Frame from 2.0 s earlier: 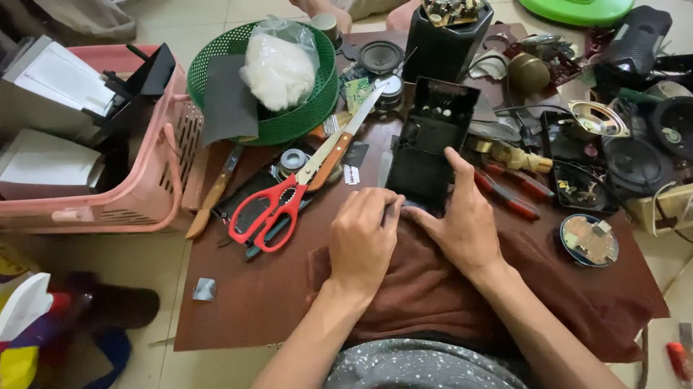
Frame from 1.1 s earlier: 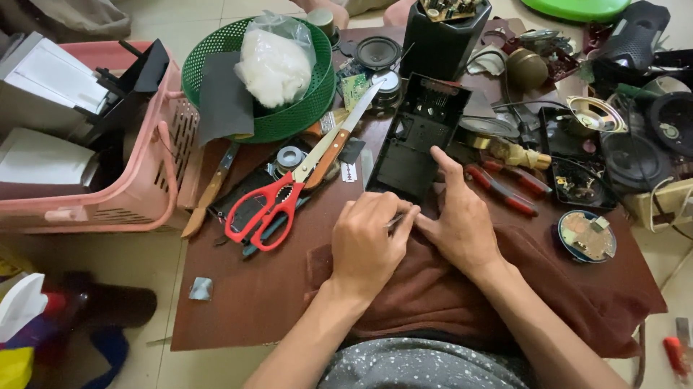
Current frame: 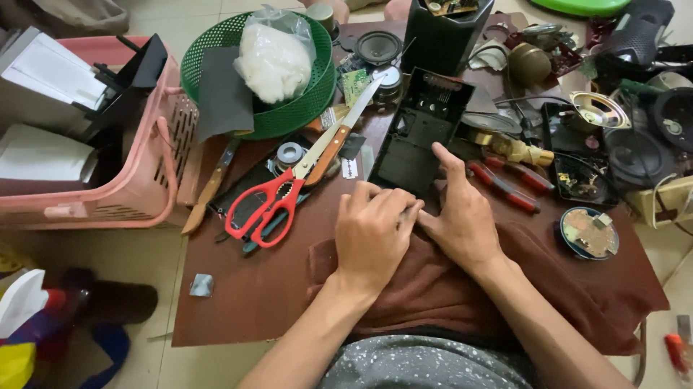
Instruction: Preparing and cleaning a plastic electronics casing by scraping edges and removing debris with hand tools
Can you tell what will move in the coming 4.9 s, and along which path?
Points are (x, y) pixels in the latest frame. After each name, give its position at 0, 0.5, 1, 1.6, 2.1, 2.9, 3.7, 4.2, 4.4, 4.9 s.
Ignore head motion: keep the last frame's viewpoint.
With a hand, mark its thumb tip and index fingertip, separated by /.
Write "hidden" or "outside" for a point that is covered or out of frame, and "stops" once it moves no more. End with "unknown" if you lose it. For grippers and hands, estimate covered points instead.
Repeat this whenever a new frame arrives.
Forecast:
black plastic electronics casing: (422, 133) (423, 131) (422, 132) (422, 131) (423, 131) (420, 141) (428, 152) (435, 148) stops
thin metal scraping tool: (403, 217) (402, 213) (399, 215) (386, 200) (412, 219) (372, 204) (345, 189) (349, 165) (362, 153) (370, 152)
left hand: (419, 203)/(408, 205) (420, 200)/(412, 202) (416, 199)/(410, 206) (414, 196)/(403, 202) (422, 206)/(416, 211) (414, 190)/(404, 199) (386, 178)/(377, 184) (382, 152)/(375, 161) (394, 149)/(384, 157) (396, 148)/(388, 157)
right hand: (420, 211)/(436, 147) (422, 210)/(437, 145) (419, 210)/(438, 146) (414, 210)/(437, 145) (416, 211)/(436, 145) (408, 221)/(433, 147) (463, 166)/(472, 168) (472, 164)/(475, 170) stops

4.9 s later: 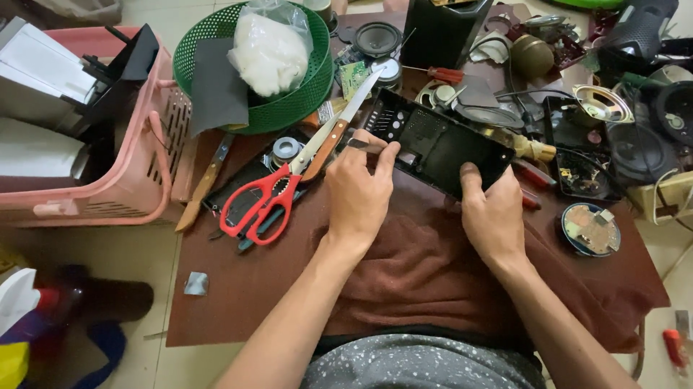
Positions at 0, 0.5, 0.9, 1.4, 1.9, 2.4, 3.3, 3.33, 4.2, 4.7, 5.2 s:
thin metal scraping tool: (368, 147) (360, 152) (370, 155) (366, 154) (386, 170) (388, 171) (376, 165) (376, 166) (390, 171) (378, 165) (383, 168)
left hand: (395, 143)/(387, 153) (392, 146)/(383, 154) (397, 147)/(388, 157) (392, 145)/(384, 157) (410, 156)/(403, 166) (413, 158)/(404, 169) (402, 156)/(395, 165) (399, 154)/(392, 164) (412, 160)/(405, 170) (401, 157)/(394, 167) (403, 156)/(397, 166)

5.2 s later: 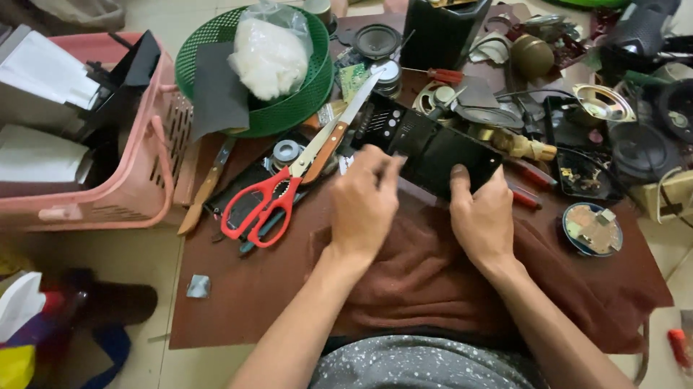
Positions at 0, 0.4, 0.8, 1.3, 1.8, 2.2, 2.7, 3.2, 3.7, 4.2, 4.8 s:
thin metal scraping tool: (381, 171) (386, 178) (377, 176) (384, 178) (360, 164) (387, 166) (402, 176) (397, 187) (345, 174) (365, 167) (374, 178)
left hand: (401, 159)/(396, 169) (401, 161)/(396, 171) (392, 161)/(391, 171) (403, 167)/(397, 176) (392, 155)/(383, 164) (410, 159)/(403, 168) (417, 167)/(410, 175) (419, 173)/(407, 179) (370, 157)/(362, 164) (381, 159)/(376, 163) (401, 164)/(392, 173)

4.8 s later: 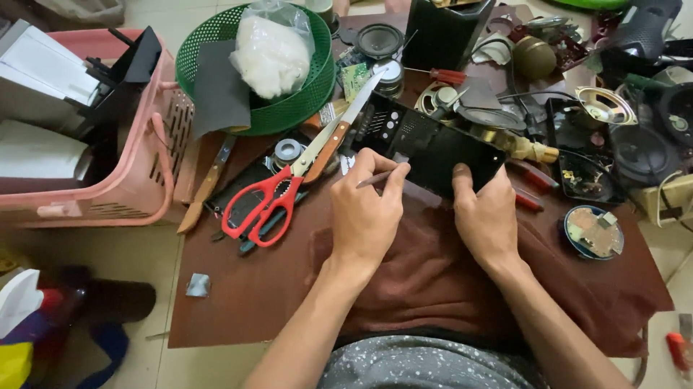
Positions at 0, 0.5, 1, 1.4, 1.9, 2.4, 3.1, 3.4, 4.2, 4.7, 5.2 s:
black plastic electronics casing: (429, 148) (428, 148) (428, 149) (426, 149) (425, 150) (426, 150) (422, 153) (421, 154) (416, 143) (416, 176) (408, 173)
thin metal scraping tool: (376, 178) (395, 178) (383, 178) (350, 151) (388, 157) (348, 140) (383, 168) (383, 167) (331, 176) (319, 191) (359, 205)
left hand: (404, 165)/(394, 174) (415, 170)/(407, 174) (404, 168)/(400, 172) (381, 138)/(371, 145) (406, 146)/(399, 153) (384, 138)/(375, 142) (405, 155)/(399, 164) (404, 157)/(394, 163) (367, 160)/(358, 168) (354, 176)/(346, 186) (384, 182)/(376, 191)
right hand: (463, 165)/(471, 167) (460, 165)/(470, 168) (461, 167)/(468, 172) (457, 167)/(466, 169) (457, 168)/(466, 173) (458, 168)/(466, 172) (455, 169)/(467, 176) (453, 167)/(465, 176) (463, 172)/(470, 154) (485, 223)/(461, 168) (405, 216)/(443, 166)

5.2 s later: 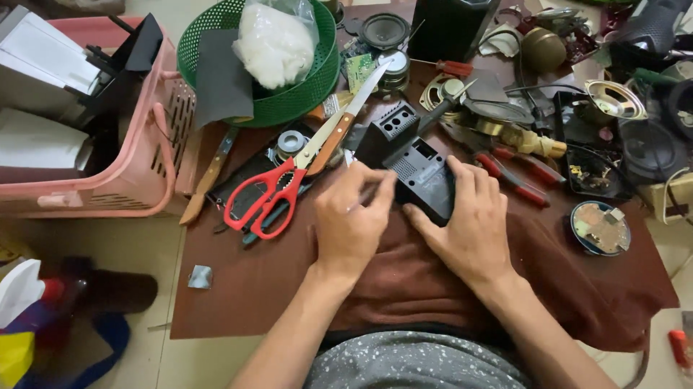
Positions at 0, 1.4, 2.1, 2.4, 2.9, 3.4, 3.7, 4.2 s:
thin metal scraping tool: (365, 197) (413, 237) (424, 219) (426, 207) (436, 201) (436, 193) (440, 192) (434, 193)
left hand: (391, 174)/(383, 183) (436, 211)/(430, 215) (442, 197)/(432, 199) (450, 195)/(436, 197) (454, 193)/(441, 193) (449, 184)/(440, 183) stops
right hand: (411, 209)/(450, 158) (428, 211)/(447, 149) (430, 202)/(447, 151) (436, 199)/(451, 148) (430, 202)/(457, 144) (425, 207)/(455, 147) (432, 199)/(456, 147) (428, 201)/(454, 147)

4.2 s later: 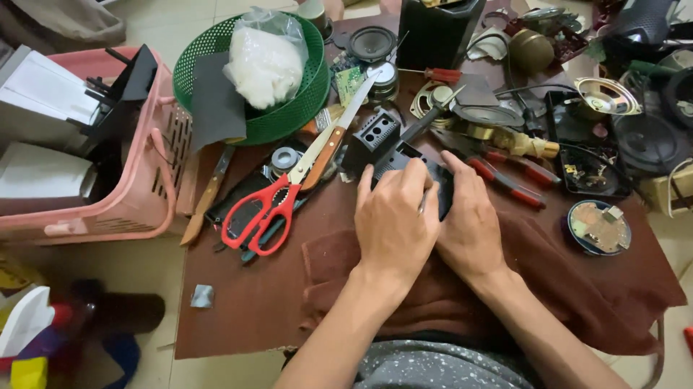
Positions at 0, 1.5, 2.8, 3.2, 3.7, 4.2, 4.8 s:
black plastic electronics casing: (398, 165) (401, 164) (417, 162) (428, 112) (401, 153) (403, 168) (403, 161)
thin metal scraping tool: (423, 200) (425, 201) (350, 222) (364, 220) (340, 219) (355, 243) (362, 226)
flat grey metal blade strip: hidden hidden (372, 169) (356, 170) (333, 189) (329, 199) (329, 199)
left hand: (437, 191)/(426, 191) (442, 192)/(433, 192) (377, 199)/(370, 203) (370, 211)/(367, 200) (350, 206)/(342, 209) (380, 215)/(370, 219) (379, 208)/(369, 212)
right hand: (421, 207)/(443, 152) (424, 208)/(447, 150) (399, 214)/(450, 167) (433, 187)/(453, 148) (381, 204)/(422, 170) (393, 217)/(423, 176) (386, 214)/(436, 143)

